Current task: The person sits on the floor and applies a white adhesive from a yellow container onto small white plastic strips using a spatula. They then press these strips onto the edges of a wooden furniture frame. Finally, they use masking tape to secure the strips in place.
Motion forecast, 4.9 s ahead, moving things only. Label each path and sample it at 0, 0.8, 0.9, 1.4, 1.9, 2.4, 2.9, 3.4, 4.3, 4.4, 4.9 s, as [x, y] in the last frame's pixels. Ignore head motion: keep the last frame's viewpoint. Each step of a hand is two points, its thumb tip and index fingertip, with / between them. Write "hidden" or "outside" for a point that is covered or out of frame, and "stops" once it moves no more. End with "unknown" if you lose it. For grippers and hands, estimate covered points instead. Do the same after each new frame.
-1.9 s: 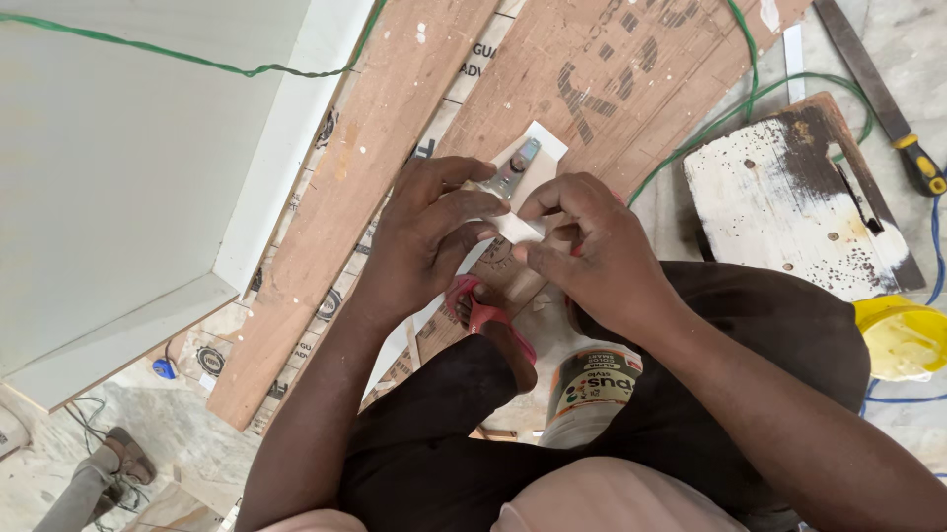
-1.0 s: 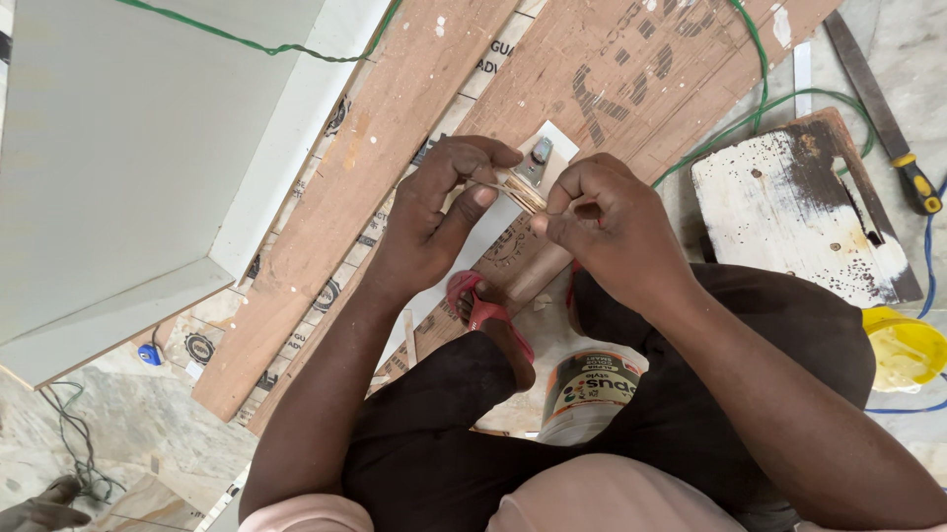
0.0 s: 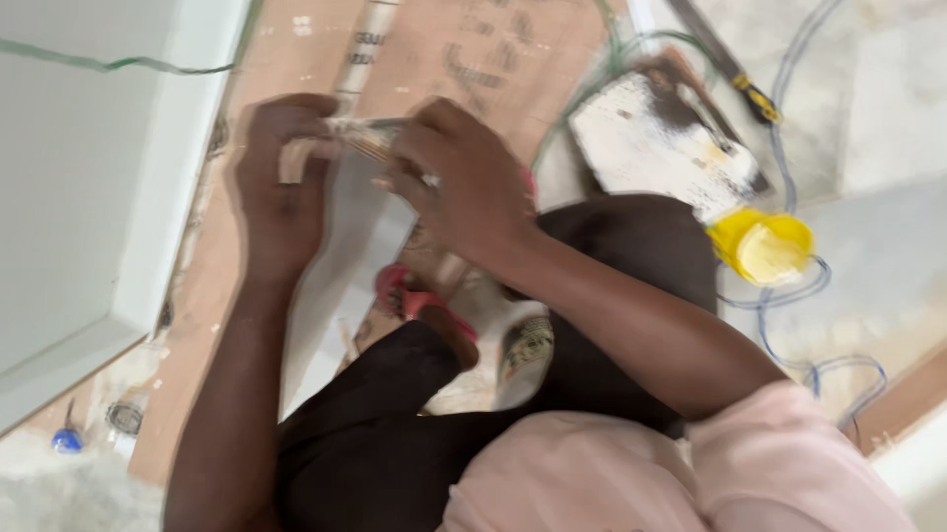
short white plastic strip: [363, 136] [511, 322] [531, 337] [560, 381] [644, 402] [672, 386] [673, 368] [638, 335] [444, 365] stops
long white glue spreader strip: [795, 275] [795, 275] [795, 275] [795, 275] [791, 238] [831, 248] [814, 257] outside outside outside outside
left hand: [326, 142]/[325, 137] [509, 345]/[476, 289] [528, 345]/[492, 292] [554, 402]/[543, 354] [634, 423]/[626, 404] [658, 413]/[649, 388] [663, 400]/[650, 366] [611, 370]/[606, 342] [427, 397]/[445, 359] stops
right hand: [387, 183]/[406, 162] [523, 369]/[542, 354] [545, 389]/[564, 374] [811, 206]/[819, 203] [795, 210]/[803, 212] [830, 237]/[837, 229] [814, 262]/[815, 254] outside [540, 356]/[542, 341] [535, 341]/[536, 329] [539, 347]/[549, 331]

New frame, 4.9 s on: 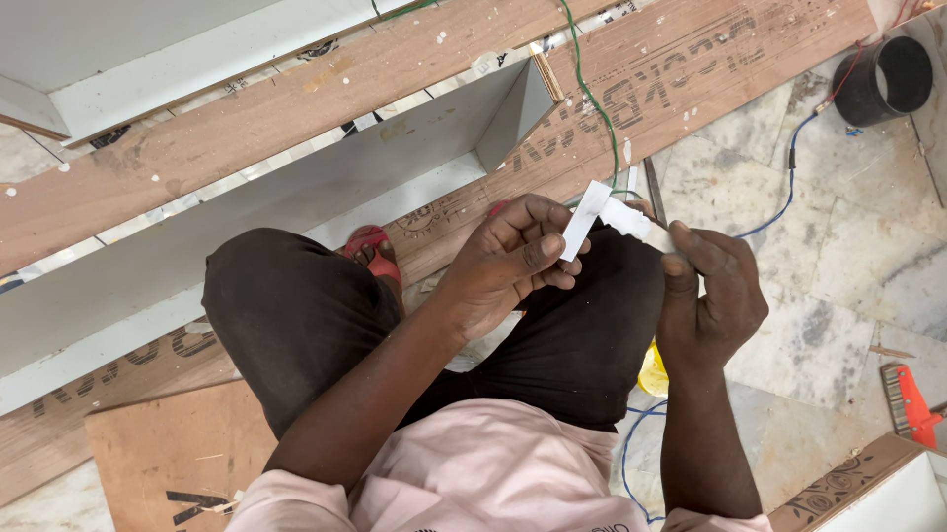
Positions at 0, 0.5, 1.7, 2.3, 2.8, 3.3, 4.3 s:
short white plastic strip: [584, 220] [589, 226] [499, 156] [507, 155] [512, 154] [513, 152] [501, 133]
long white glue spreader strip: [644, 229] [637, 196] [571, 115] [564, 77] [543, 76] [543, 55] [532, 102]
left hand: [551, 238]/[563, 229] [560, 244]/[567, 232] [483, 188]/[489, 168] [492, 187]/[496, 168] [498, 190]/[500, 168] [499, 187]/[502, 165] [488, 172]/[492, 148]
right hand: [661, 245]/[680, 234] [663, 215]/[683, 203] [608, 133]/[601, 144] [631, 76]/[624, 78] [613, 81]/[619, 79] [618, 54]/[622, 51] [600, 120]/[595, 127]

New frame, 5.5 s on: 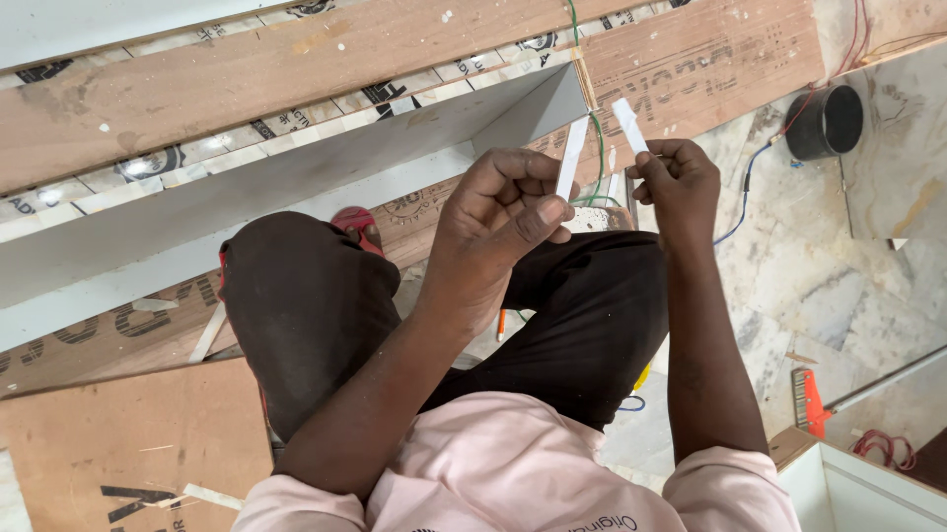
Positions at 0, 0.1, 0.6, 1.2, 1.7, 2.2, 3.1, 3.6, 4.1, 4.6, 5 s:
short white plastic strip: [571, 160] [573, 159] [576, 166] [576, 166] [711, 285] [713, 358] [700, 328] [693, 335] [693, 340] [698, 346] [683, 343]
long white glue spreader strip: [633, 134] [625, 138] [616, 137] [664, 148] [687, 384] [600, 409] [609, 398] [624, 390] [617, 381] [601, 369] [609, 372]
left hand: [554, 204]/[552, 175] [555, 204]/[553, 173] [560, 210]/[559, 182] [557, 205]/[554, 174] [701, 315]/[681, 288] [706, 370]/[698, 351] [698, 347]/[682, 327] [692, 354]/[676, 335] [694, 359]/[678, 338] [696, 365]/[681, 346] [678, 362]/[664, 345]
right hand: [643, 153]/[643, 149] [636, 154]/[637, 149] [625, 155]/[626, 151] [672, 159]/[666, 156] [692, 399]/[692, 397] [600, 418]/[604, 419] [607, 410]/[613, 409] [624, 399]/[631, 395] [617, 389]/[622, 382] [608, 380]/[604, 374] [618, 381]/[615, 380]

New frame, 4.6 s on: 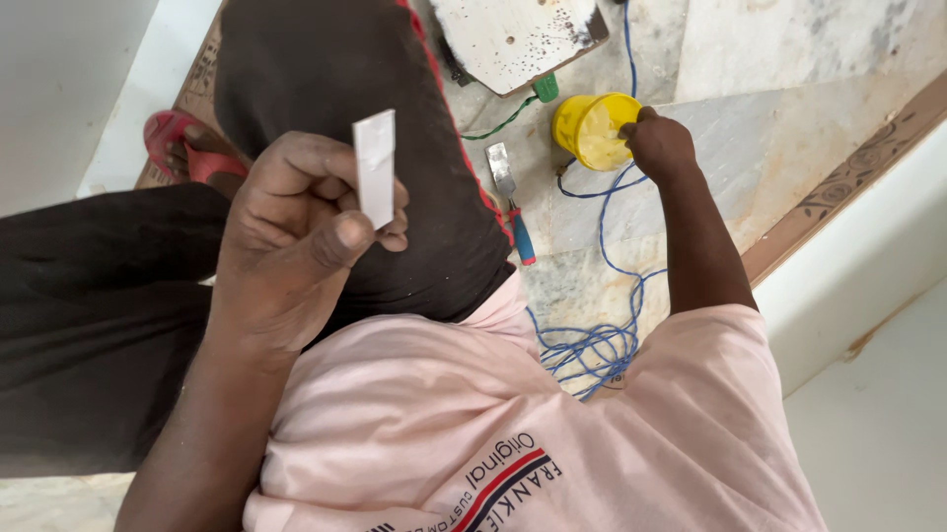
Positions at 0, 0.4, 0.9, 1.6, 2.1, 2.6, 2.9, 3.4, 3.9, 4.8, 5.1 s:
short white plastic strip: [376, 168] [352, 178] [311, 184] [314, 188] [293, 183] [144, 236] [63, 229] [85, 163] [98, 116] [52, 118] [44, 100]
long white glue spreader strip: [618, 134] [632, 132] [657, 148] [647, 156] [675, 110] [298, 184] [245, 118] [192, 185] [190, 137] [173, 145] [153, 75]
left hand: [353, 223]/[356, 186] [330, 232]/[336, 199] [289, 236]/[302, 205] [290, 243]/[303, 208] [265, 237]/[282, 189] [119, 299]/[151, 232] [49, 295]/[85, 220] [88, 218]/[115, 192] [119, 189]/[116, 148] [96, 200]/[28, 140] [83, 185]/[43, 129]
right hand: [633, 144]/[627, 138] [648, 138]/[646, 138] [677, 146]/[677, 149] [659, 167]/[664, 157] [686, 137]/[688, 121] [355, 178]/[336, 190] [298, 197]/[299, 105] [214, 225]/[229, 172] [236, 180]/[226, 128] [209, 175]/[202, 126] [176, 168]/[197, 139]

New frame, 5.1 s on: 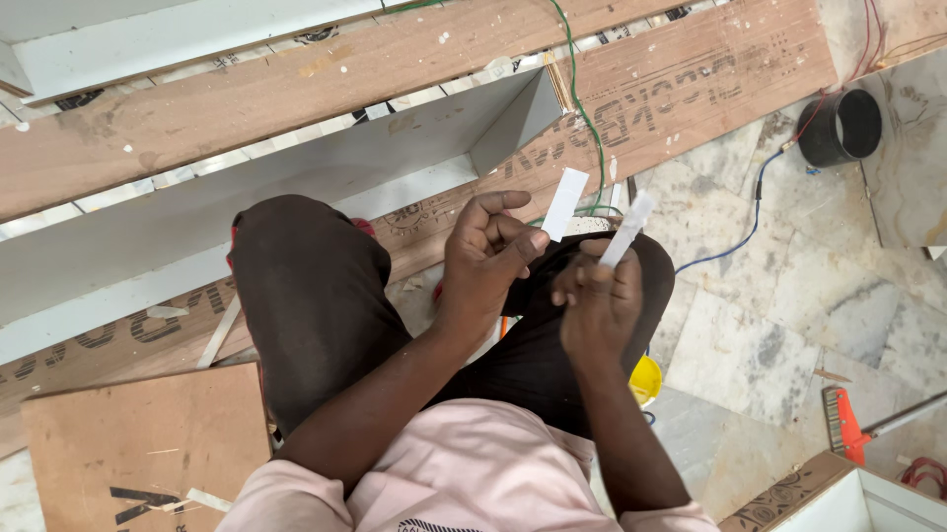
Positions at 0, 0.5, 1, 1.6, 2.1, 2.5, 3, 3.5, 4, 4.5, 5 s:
short white plastic strip: [565, 204] [565, 205] [553, 215] [534, 202] [531, 199] [535, 203] [538, 200] [530, 194] [530, 197] [536, 209] [535, 227]
long white glue spreader strip: [626, 232] [617, 205] [599, 197] [572, 238] [570, 257] [554, 255] [574, 229] [558, 267] [559, 256] [594, 253] [607, 218]
left hand: [540, 236]/[525, 201] [540, 236]/[538, 197] [531, 194]/[560, 179] [513, 173]/[544, 167] [507, 167]/[546, 162] [513, 170]/[548, 167] [516, 171]/[549, 170] [506, 162]/[544, 157] [507, 166]/[545, 162] [514, 183]/[547, 176] [535, 196]/[558, 192]
right hand: [603, 263]/[588, 251] [579, 233]/[569, 239] [573, 236]/[566, 248] [595, 263]/[574, 251] [580, 268]/[585, 248] [564, 266]/[567, 245] [585, 240]/[586, 224] [571, 275]/[573, 252] [569, 265]/[575, 241] [600, 267]/[604, 240] [616, 236]/[642, 200]

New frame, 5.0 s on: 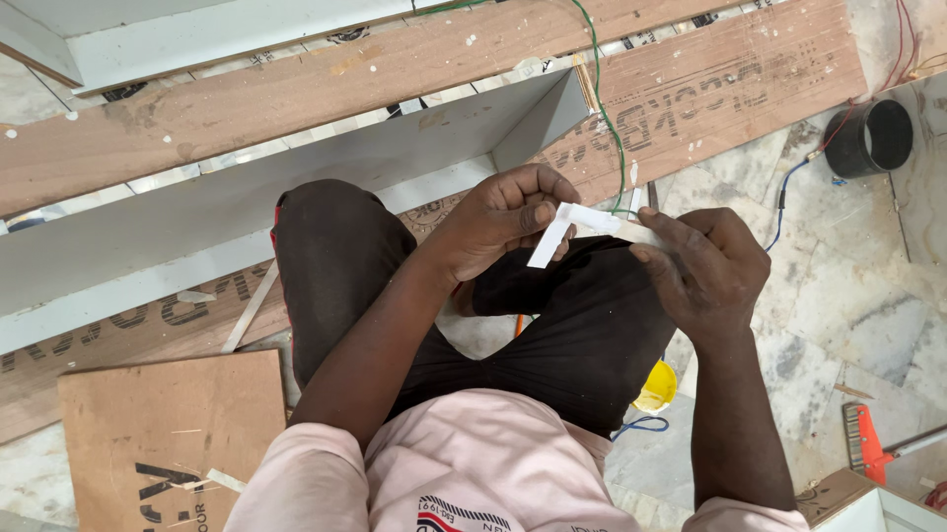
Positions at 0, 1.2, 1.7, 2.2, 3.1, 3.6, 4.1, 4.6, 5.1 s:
short white plastic strip: [550, 236] [547, 199] [668, 265] [657, 255] [658, 249] [649, 241] [660, 243] [642, 240] [639, 244]
long white glue spreader strip: [620, 228] [701, 350] [606, 383] [614, 386] [594, 385] [602, 388] [587, 379] stops
left hand: [550, 207]/[572, 203] [555, 191]/[535, 169] [700, 254]/[660, 222] [680, 245]/[649, 225] [683, 243]/[651, 222] [669, 232]/[644, 218] [681, 236]/[656, 219] [659, 231]/[638, 218] [659, 231]/[637, 224]
right hand: [629, 245]/[653, 210] [714, 357]/[709, 360] [615, 390]/[618, 391] [625, 396]/[624, 400] [610, 397]/[614, 395] [615, 400]/[620, 397] [597, 382]/[597, 378] [591, 373]/[591, 369] [597, 373]/[599, 369]

